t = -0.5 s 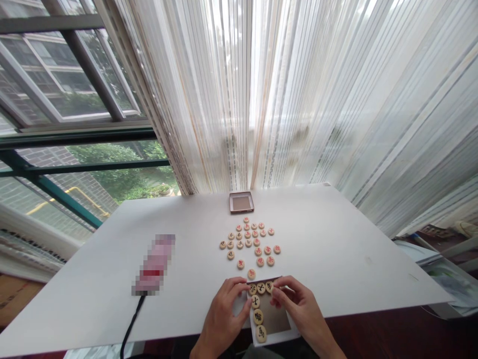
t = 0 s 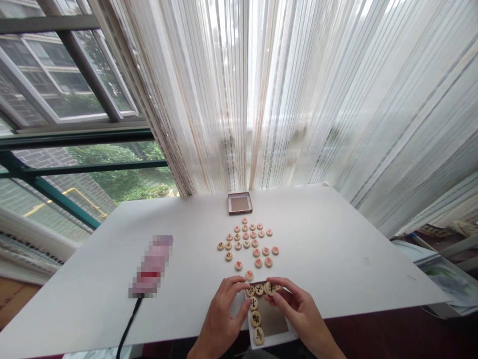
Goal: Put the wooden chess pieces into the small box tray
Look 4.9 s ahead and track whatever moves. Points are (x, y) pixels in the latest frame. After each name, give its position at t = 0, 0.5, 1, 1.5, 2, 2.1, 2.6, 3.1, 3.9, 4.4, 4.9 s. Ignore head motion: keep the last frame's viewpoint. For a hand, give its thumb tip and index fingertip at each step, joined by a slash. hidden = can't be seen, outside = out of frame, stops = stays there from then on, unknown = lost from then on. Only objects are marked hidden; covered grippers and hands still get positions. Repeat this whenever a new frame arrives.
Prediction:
round wooden chess piece with black character: (270, 287) (266, 286) (267, 289) (273, 284) (270, 286) (269, 286) (269, 288) (265, 297) (262, 301) stops
left hand: (249, 299)/(252, 288) (267, 291)/(267, 293) (264, 294)/(267, 285) (244, 298)/(247, 292) (251, 300)/(250, 292) (250, 298)/(249, 294) (253, 307)/(251, 296) (251, 310)/(252, 301) (252, 309)/(253, 302) (252, 322)/(255, 304) (251, 324)/(257, 303)
right hand: (273, 293)/(267, 281) (271, 299)/(263, 291) (269, 292)/(262, 285) (271, 287)/(275, 288) (271, 288)/(271, 287) (272, 289)/(271, 286) (268, 295)/(267, 285) (264, 300)/(260, 300) (266, 298)/(264, 305) (272, 307)/(263, 308) (270, 306)/(262, 309)

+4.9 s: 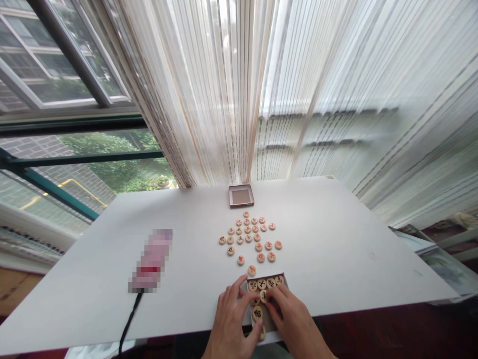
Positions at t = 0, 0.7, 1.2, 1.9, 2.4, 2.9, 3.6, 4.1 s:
left hand: (253, 320)/(259, 299) (252, 319)/(258, 299) (252, 319)/(258, 299) (252, 320)/(258, 299) (254, 317)/(258, 298) (225, 256)/(229, 249) (222, 244)/(224, 237) (228, 250)/(229, 244)
right hand: (273, 302)/(264, 304) (271, 301)/(263, 304) (269, 299)/(262, 303) (273, 301)/(264, 302) (276, 290)/(272, 293) (293, 264)/(288, 263) stops

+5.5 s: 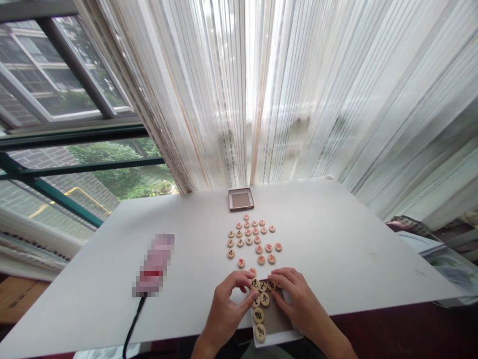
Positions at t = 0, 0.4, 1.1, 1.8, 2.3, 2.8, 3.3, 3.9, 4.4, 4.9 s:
round wooden chess piece with black character: (255, 284) (264, 287) (266, 291) (268, 292) (275, 285) (272, 292) (272, 297) (271, 304) (271, 305) (274, 301)
left hand: (255, 290)/(252, 289) (264, 296)/(259, 298) (264, 298)/(263, 302) (267, 300)/(270, 285) (264, 300)/(268, 289) (264, 302)/(270, 298) (269, 303)/(271, 294) (256, 321)/(262, 314) (255, 329)/(262, 323) (253, 327)/(260, 324)
right hand: (277, 289)/(268, 280) (275, 291)/(270, 288) (271, 297)/(266, 288) (273, 298)/(267, 287) (281, 290)/(277, 287) (279, 294)/(273, 289) (274, 300)/(266, 287) (274, 310)/(266, 310) (274, 309)/(264, 310) (277, 306)/(273, 303)

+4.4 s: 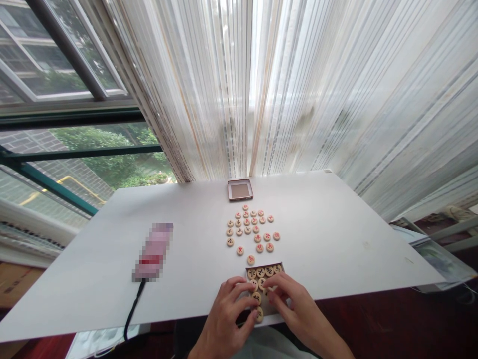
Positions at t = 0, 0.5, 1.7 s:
right hand: (272, 292)/(263, 293) (275, 290)/(271, 288) (275, 283)/(270, 282)

